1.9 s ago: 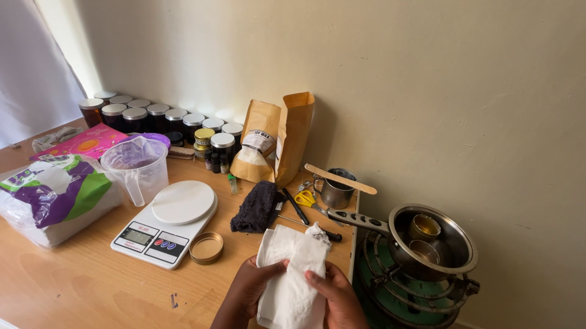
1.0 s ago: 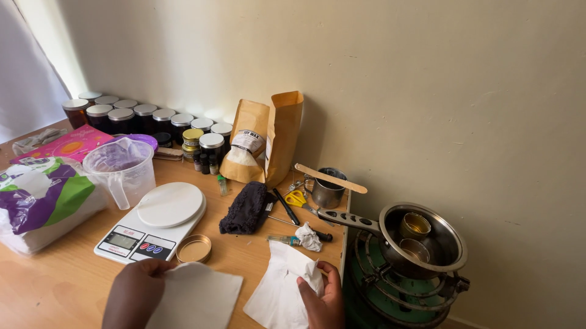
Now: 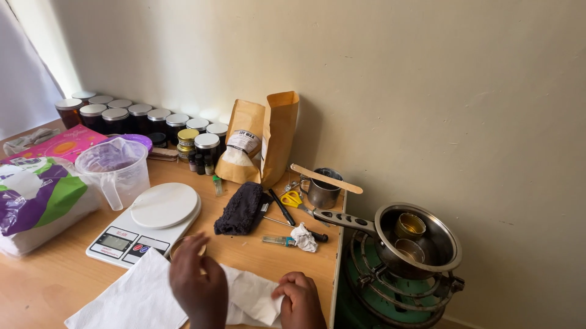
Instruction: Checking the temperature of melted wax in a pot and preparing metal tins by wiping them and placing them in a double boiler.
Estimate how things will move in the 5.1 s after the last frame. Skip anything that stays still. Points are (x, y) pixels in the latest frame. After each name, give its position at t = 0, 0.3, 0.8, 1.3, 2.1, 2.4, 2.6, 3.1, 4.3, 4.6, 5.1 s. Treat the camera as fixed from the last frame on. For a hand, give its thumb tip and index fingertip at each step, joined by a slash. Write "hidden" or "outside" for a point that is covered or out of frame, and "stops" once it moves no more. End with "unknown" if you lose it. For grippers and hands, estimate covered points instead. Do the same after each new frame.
creased white paper napkin: (249, 295) (265, 257) (265, 260) (261, 266) stops
digital probe thermometer: (317, 236) (317, 236) (317, 236) (317, 236) (354, 237) (417, 229) (446, 224) (458, 223) (455, 225) (440, 228) (441, 228)
left hand: (200, 260)/(207, 238) (282, 273)/(270, 250) (269, 265)/(250, 244) (299, 247)/(300, 240) (339, 255)/(341, 253) (353, 257)/(355, 257) (351, 259)/(354, 259) (371, 240)/(350, 241) (353, 220)/(350, 225) (353, 220)/(351, 228) (353, 220)/(352, 232)
right hand: (292, 299)/(275, 300) (285, 282)/(288, 268) (289, 296)/(297, 268) (343, 248)/(345, 232) (363, 248)/(364, 236) (422, 236)/(432, 229) (452, 232)/(459, 224) (468, 225)/(472, 222) (471, 228)/(469, 215) (453, 230)/(448, 216) (454, 228)/(451, 214)

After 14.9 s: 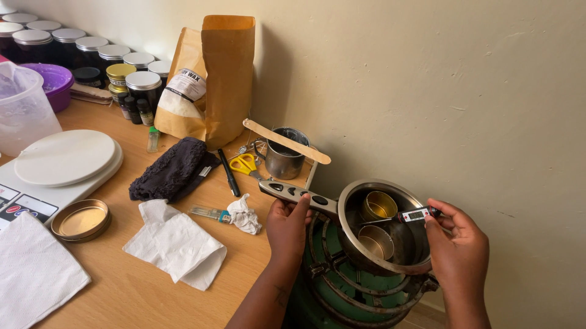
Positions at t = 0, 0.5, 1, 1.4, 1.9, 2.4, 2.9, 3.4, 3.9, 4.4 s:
digital probe thermometer: (413, 216) (414, 215) (414, 215) (414, 216) (415, 216) (416, 215) (417, 215) (417, 215) (469, 213) (439, 222)
right hand: (428, 216)/(430, 201) (430, 217)/(431, 201) (429, 217)/(430, 201) (430, 218)/(431, 202) (431, 217)/(433, 201) (432, 217)/(432, 201) (432, 218)/(434, 201) (433, 218)/(434, 201) (493, 220)/(504, 200) (458, 223)/(460, 201)

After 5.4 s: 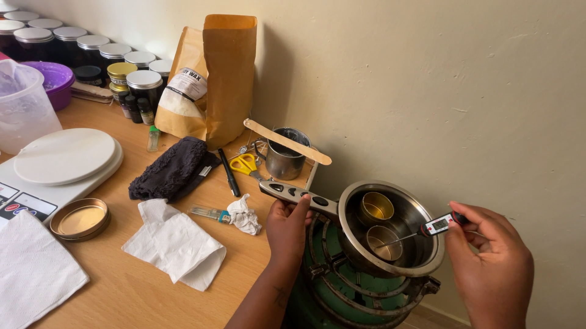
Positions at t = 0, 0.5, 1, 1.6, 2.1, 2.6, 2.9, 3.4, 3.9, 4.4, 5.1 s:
digital probe thermometer: (438, 225) (448, 225) (469, 222) (428, 209) (422, 214) (420, 214) (420, 214) (418, 216) (418, 214) (448, 223) (424, 219)
pale gold metal tin: (384, 244) (396, 242) (405, 241) (405, 236) stops
yellow gold metal tin: (376, 207) (376, 207) (376, 207) (376, 207) (372, 210) (372, 218) (372, 217) (371, 217) (368, 216) (376, 210) (376, 210)
right hand: (455, 224)/(453, 203) (468, 224)/(463, 205) (493, 226)/(497, 202) (445, 214)/(447, 198) (438, 218)/(438, 199) (437, 217)/(437, 199) (436, 218)/(436, 199) (435, 220)/(434, 201) (436, 219)/(435, 200) (468, 219)/(472, 200) (439, 221)/(441, 204)

